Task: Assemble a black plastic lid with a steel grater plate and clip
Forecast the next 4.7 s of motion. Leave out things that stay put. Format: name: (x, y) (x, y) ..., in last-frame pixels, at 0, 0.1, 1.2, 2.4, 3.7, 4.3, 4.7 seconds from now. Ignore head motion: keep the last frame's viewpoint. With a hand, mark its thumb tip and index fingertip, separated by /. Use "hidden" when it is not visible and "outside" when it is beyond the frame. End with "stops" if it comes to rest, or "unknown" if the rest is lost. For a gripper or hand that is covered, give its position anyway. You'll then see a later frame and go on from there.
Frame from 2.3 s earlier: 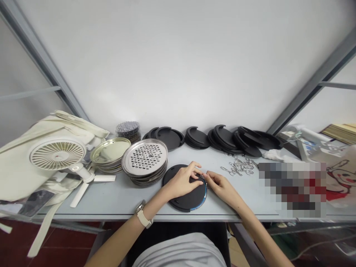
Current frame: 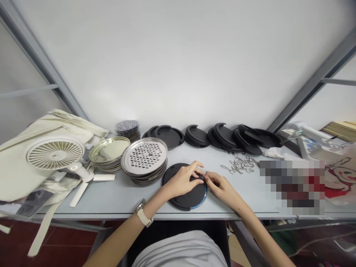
small stack of black notched lids: (197, 136) (197, 136) (197, 136) (199, 130) (185, 117) (158, 127) (159, 128)
left hand: (203, 182)/(206, 169) (204, 182)/(207, 169) (205, 179)/(207, 178) (195, 135)/(205, 134) (185, 126)/(193, 124) (167, 140)/(170, 136) (172, 133)/(164, 133)

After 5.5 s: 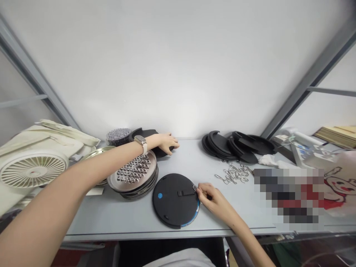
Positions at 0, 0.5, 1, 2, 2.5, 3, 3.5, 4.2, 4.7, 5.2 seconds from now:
left hand: (172, 155)/(173, 151) (186, 149)/(189, 145) (192, 194)/(194, 191) (194, 191)/(200, 188) (193, 192)/(195, 172) (195, 192)/(198, 186) (197, 193)/(200, 187) (197, 195)/(200, 189) (195, 191)/(199, 189) (195, 196)/(197, 189)
right hand: (197, 189)/(207, 199) (197, 189)/(206, 201) (197, 188)/(205, 200) (197, 187)/(199, 197) (197, 185)/(205, 197) (197, 188)/(203, 200) stops

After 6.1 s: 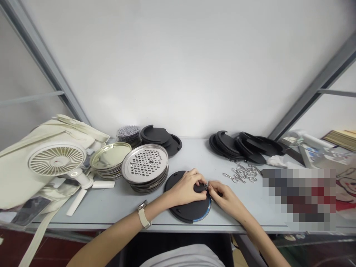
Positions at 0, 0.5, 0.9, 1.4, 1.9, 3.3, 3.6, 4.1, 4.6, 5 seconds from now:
right hand: (208, 187)/(216, 197) (207, 186)/(215, 196) (206, 186)/(215, 197) (206, 186)/(215, 196) (207, 186)/(216, 196) (207, 186)/(216, 197) (207, 186)/(216, 197) (207, 186)/(216, 197) (206, 185)/(209, 195) (207, 185)/(213, 197)

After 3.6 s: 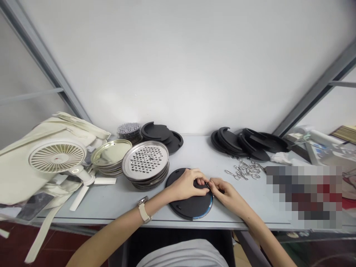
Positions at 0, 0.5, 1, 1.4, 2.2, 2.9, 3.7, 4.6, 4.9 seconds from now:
right hand: (208, 182)/(217, 193) (208, 183)/(217, 194) (207, 182)/(210, 192) (208, 182)/(214, 194) stops

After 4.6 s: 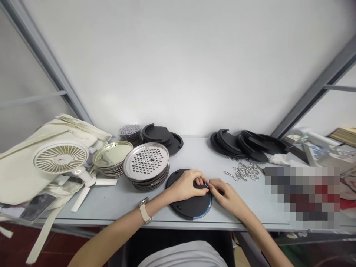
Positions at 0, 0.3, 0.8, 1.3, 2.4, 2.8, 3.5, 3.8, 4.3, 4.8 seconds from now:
left hand: (208, 191)/(209, 184) (207, 191)/(209, 184) (207, 190)/(209, 183) (207, 191)/(209, 184) (208, 194)/(207, 185) (209, 195)/(209, 184) (206, 181)/(206, 183) (207, 184)/(206, 185) (207, 193)/(214, 183) (208, 192)/(213, 184)

